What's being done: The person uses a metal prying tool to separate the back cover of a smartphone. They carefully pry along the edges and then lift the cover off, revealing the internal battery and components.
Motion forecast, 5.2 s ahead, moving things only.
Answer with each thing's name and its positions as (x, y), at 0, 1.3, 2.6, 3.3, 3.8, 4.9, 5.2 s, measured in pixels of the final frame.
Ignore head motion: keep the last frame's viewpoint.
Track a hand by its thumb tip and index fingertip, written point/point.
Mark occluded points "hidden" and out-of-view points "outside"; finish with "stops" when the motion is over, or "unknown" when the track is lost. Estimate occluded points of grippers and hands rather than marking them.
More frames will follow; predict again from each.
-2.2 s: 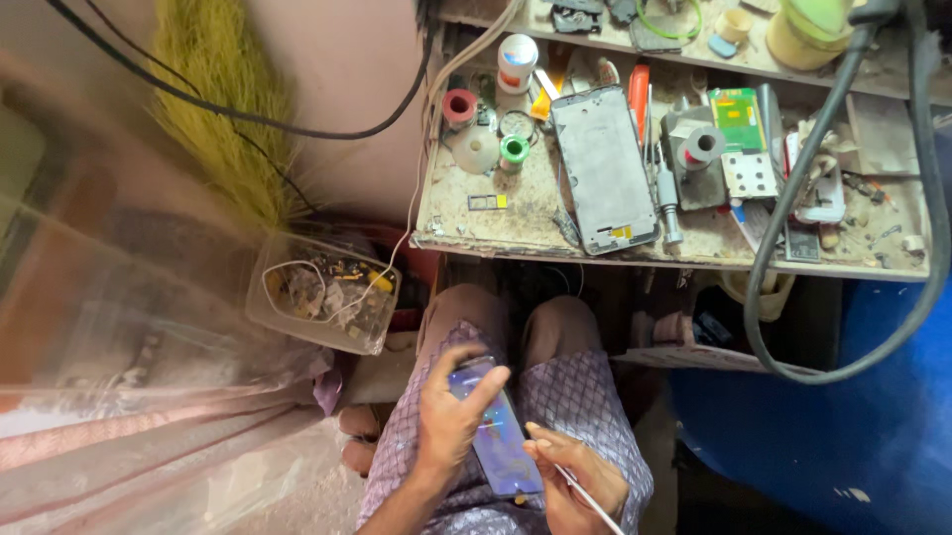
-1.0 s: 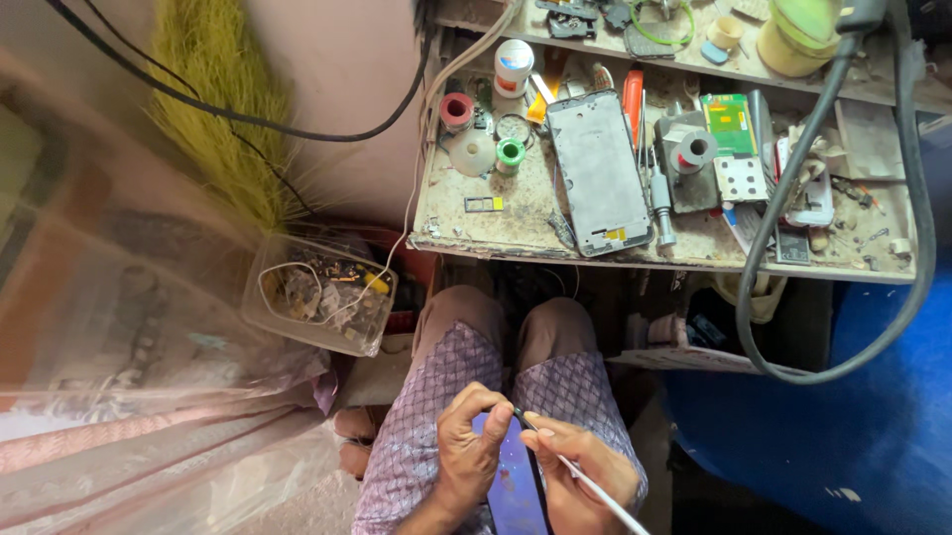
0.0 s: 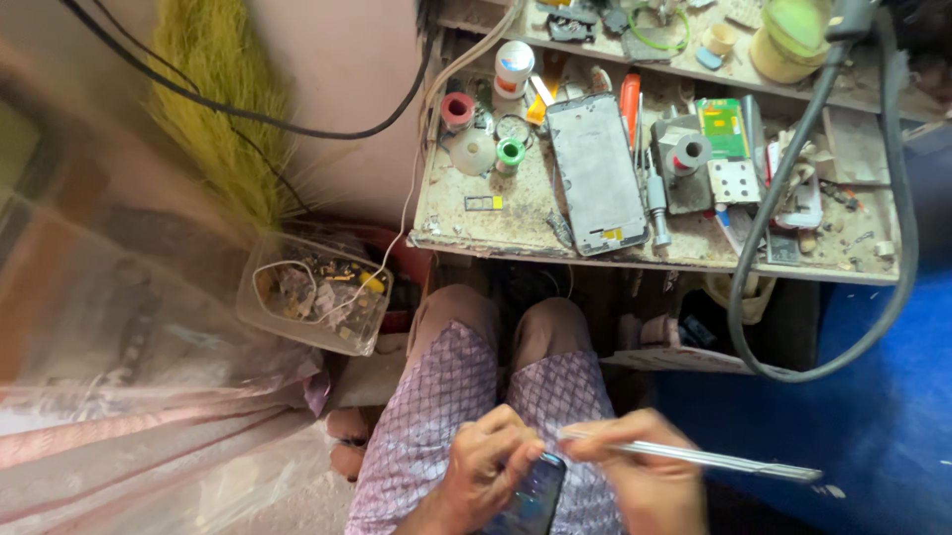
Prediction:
smartphone: (531, 498) (513, 472) (518, 463) (521, 473) (519, 460) stops
metal prying tool: (696, 456) (694, 445) (634, 496) (738, 481) (653, 502) (598, 503) (616, 498)
left hand: (534, 441)/(531, 438) (540, 452)/(518, 408) (550, 446)/(518, 404) (557, 469)/(525, 413) (549, 470)/(518, 405) (546, 450)/(507, 407) (546, 452)/(507, 408)
right hand: (580, 442)/(590, 442) (622, 441)/(607, 439) (559, 438)/(572, 438) (667, 437)/(657, 435) (577, 462)/(586, 464) (553, 445)/(569, 449) (555, 442)/(570, 446)

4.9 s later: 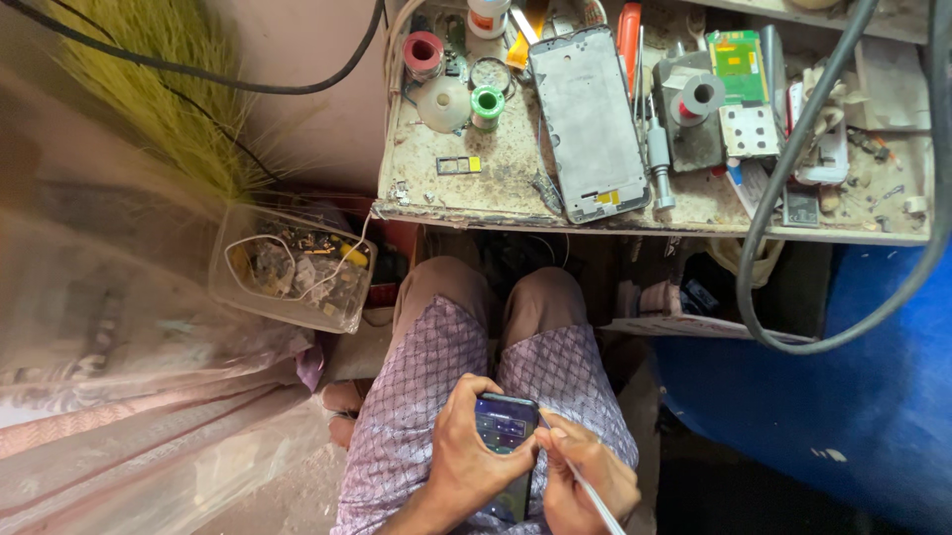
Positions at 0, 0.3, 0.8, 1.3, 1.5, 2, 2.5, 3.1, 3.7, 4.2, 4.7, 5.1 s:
smartphone: (507, 443) (506, 443) (511, 450) (514, 451) (514, 451) (519, 453) (522, 452) (521, 445) (528, 456) (520, 464) (520, 467) (520, 476)
metal prying tool: (592, 493) (611, 488) (664, 477) (673, 467) (672, 467) (669, 491) (661, 471) (664, 481) (663, 456) (590, 494) (627, 469) (637, 457)
left hand: (537, 436)/(495, 392) (537, 439)/(496, 393) (547, 457)/(505, 399) (547, 458)/(508, 397) (549, 458)/(509, 399) (554, 465)/(517, 408) (552, 464)/(517, 409) (546, 469)/(499, 377) (531, 475)/(520, 364) (526, 492)/(518, 374) (528, 502)/(515, 378) (529, 518)/(529, 404)
right hand: (544, 432)/(561, 437) (546, 428)/(563, 433) (574, 432)/(583, 434) (573, 434)/(581, 435) (570, 434)/(580, 437) (566, 440)/(581, 443) (561, 434)/(579, 436) (570, 443)/(580, 440) (558, 441)/(563, 433) (533, 442)/(546, 437) (532, 437)/(541, 428) (545, 443)/(548, 435)

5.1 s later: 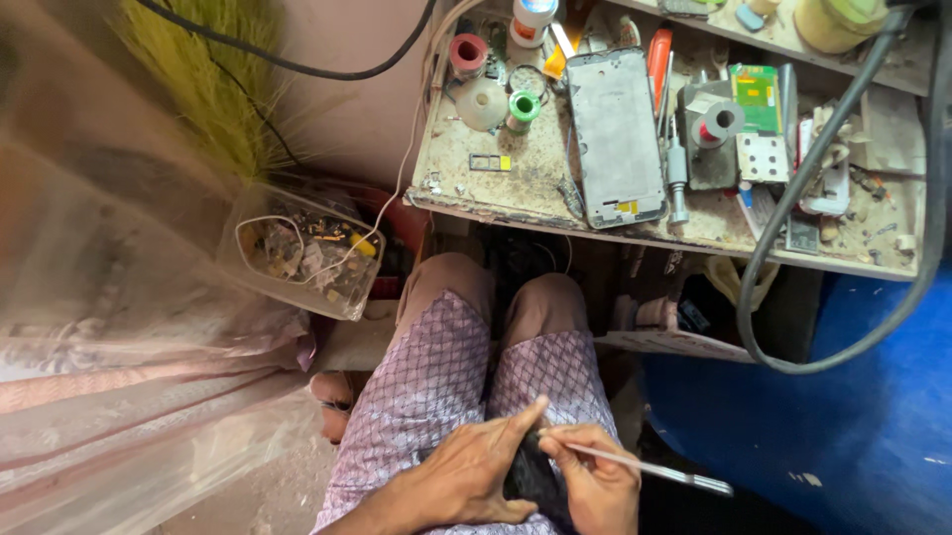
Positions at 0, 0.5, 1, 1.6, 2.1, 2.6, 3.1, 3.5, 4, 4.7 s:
smartphone: (528, 471) (526, 468) (534, 473) (538, 477) (534, 379) (507, 312) (502, 317) (513, 299) (530, 263) (502, 201)
metal prying tool: (640, 464) (661, 462) (646, 461) (622, 470) (758, 462) (695, 454) (650, 420) (675, 385) (722, 318) (683, 266)
left hand: (533, 513)/(542, 402) (533, 495)/(530, 440) (538, 495)/(533, 446) (537, 502)/(532, 452) (508, 367)/(502, 341) (468, 249)/(492, 255) (471, 256)/(487, 254) (571, 337)/(483, 246) (598, 328)/(491, 201) (557, 271)/(435, 162)
right hand: (550, 443)/(554, 436) (567, 460)/(573, 450) (561, 459)/(572, 455) (552, 460)/(566, 460) (630, 420)/(653, 418) (588, 377)/(619, 383) (571, 363)/(601, 367) (574, 318)/(598, 326) (600, 274)/(602, 273) (578, 219)/(577, 221)

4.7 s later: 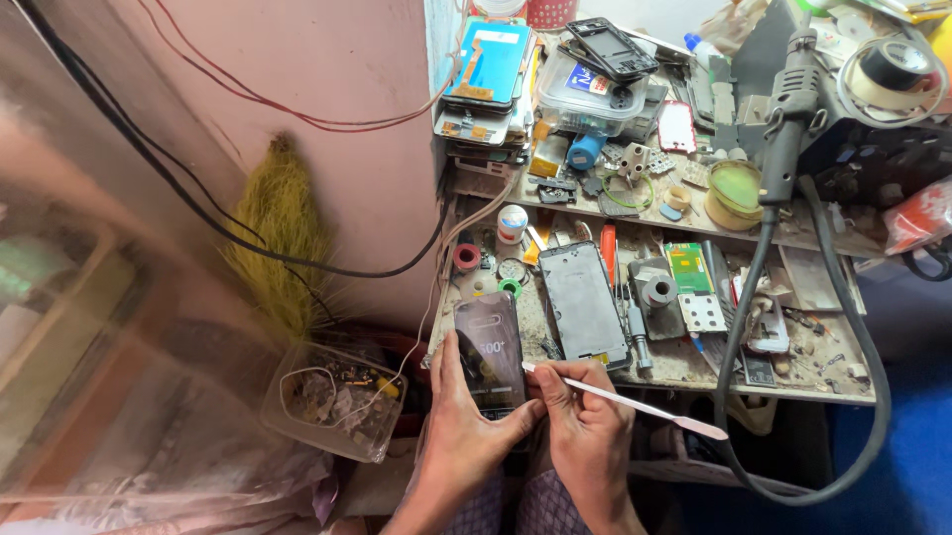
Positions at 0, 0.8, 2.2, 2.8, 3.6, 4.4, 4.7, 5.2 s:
smartphone: (491, 357) (489, 362) (486, 364) (483, 367) (474, 342) (488, 321) (501, 323) (488, 323)
metal prying tool: (625, 401) (590, 404) (575, 382) (588, 291) (619, 423) (566, 459) (544, 463) (528, 428)
left hand: (537, 409)/(441, 331) (528, 405)/(440, 324) (522, 411)/(442, 331) (517, 418)/(440, 329) (507, 387)/(448, 312) (506, 354)/(469, 291) (500, 353)/(477, 281) (468, 303)/(516, 280)
right hand: (544, 370)/(545, 370) (522, 355)/(534, 350) (518, 333)/(531, 329) (523, 302)/(528, 309) (557, 358)/(540, 346) (511, 414)/(516, 359) (515, 415)/(529, 362) (480, 425)/(521, 346)

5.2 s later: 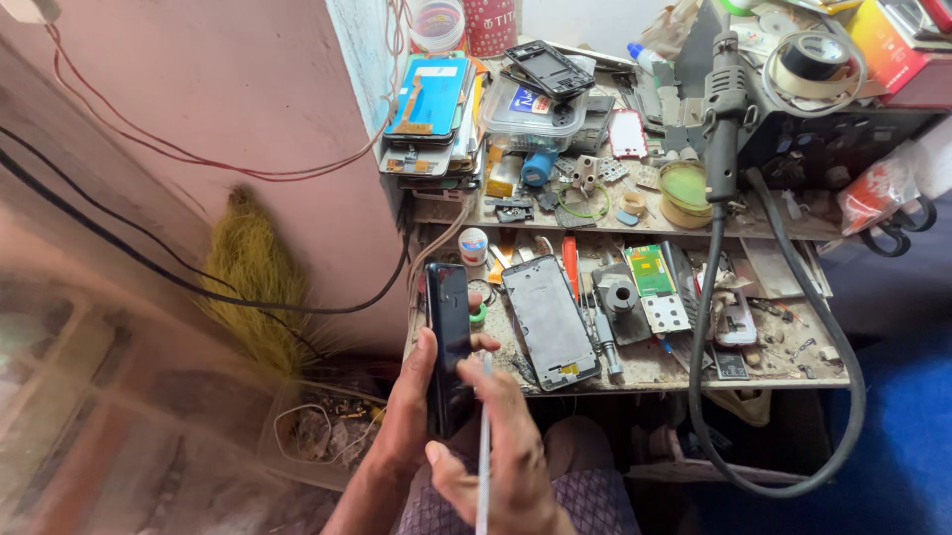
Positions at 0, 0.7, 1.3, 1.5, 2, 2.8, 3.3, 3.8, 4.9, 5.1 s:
smartphone: (443, 348) (459, 336) (474, 328) (467, 328) (458, 322) (449, 329) (442, 335) (442, 335) (435, 342) (431, 342)
black phone back cover: (454, 342) (467, 333) (488, 327) (496, 325) (525, 314) (609, 298) (653, 278) stops
metal prying tool: (485, 446) (520, 386) (544, 373) (549, 364) (589, 343) (689, 351) (682, 326) (747, 341) (805, 310) (768, 335)
left hand: (420, 331)/(470, 302) (457, 338)/(462, 287) (470, 318)/(466, 265) (460, 306)/(474, 267) (425, 298)/(466, 295) (416, 305)/(471, 276) (406, 310)/(462, 281) (406, 311)/(463, 282) (402, 323)/(449, 285) (397, 322)/(446, 287)
right hand: (441, 448)/(470, 367) (457, 385)/(466, 305) (483, 362)/(481, 291) (489, 347)/(489, 286) (539, 319)/(528, 281) (637, 318)/(645, 271) (673, 296)/(681, 260) (728, 279)/(733, 258) (778, 359)/(789, 399) (764, 370)/(785, 401)

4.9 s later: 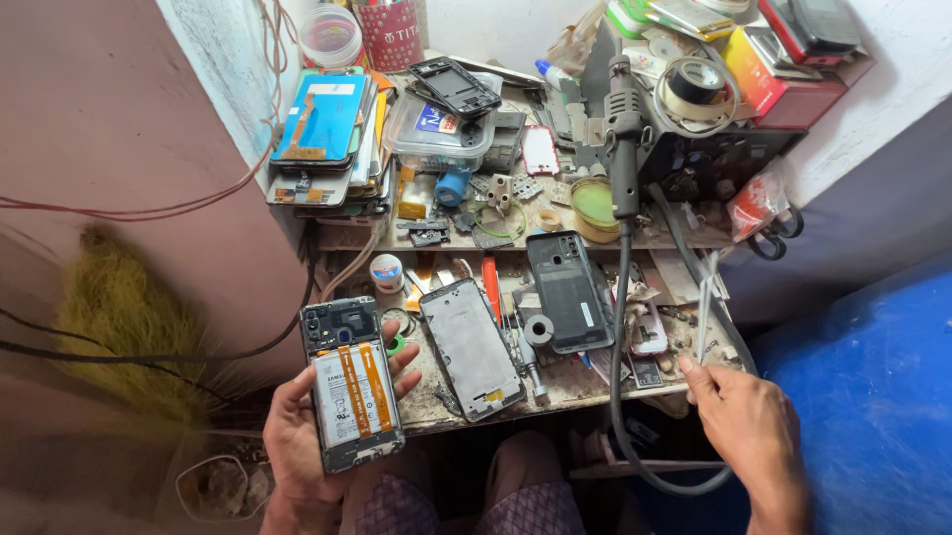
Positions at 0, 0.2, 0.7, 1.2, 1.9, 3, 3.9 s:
smartphone: (353, 383) (349, 384) (368, 378) (365, 377) (381, 356) (381, 359) (391, 343)
metal prying tool: (705, 312) (677, 336) (663, 323) stops
silver precision screwdriver: (525, 352) (525, 352) (525, 352) (527, 363) (515, 381) (412, 432) (407, 417)
left hand: (313, 368)/(366, 320) (307, 368)/(362, 321) (317, 356)/(379, 313) (318, 358)/(380, 316) (335, 339)/(395, 295) (334, 340)/(394, 299) (358, 328)/(409, 296)
right hand: (687, 359)/(699, 394) (676, 369)/(696, 395) (550, 383)/(563, 360) (546, 385)/(552, 355) (516, 390)/(515, 377) (413, 438)/(415, 415) (417, 435)/(404, 410)

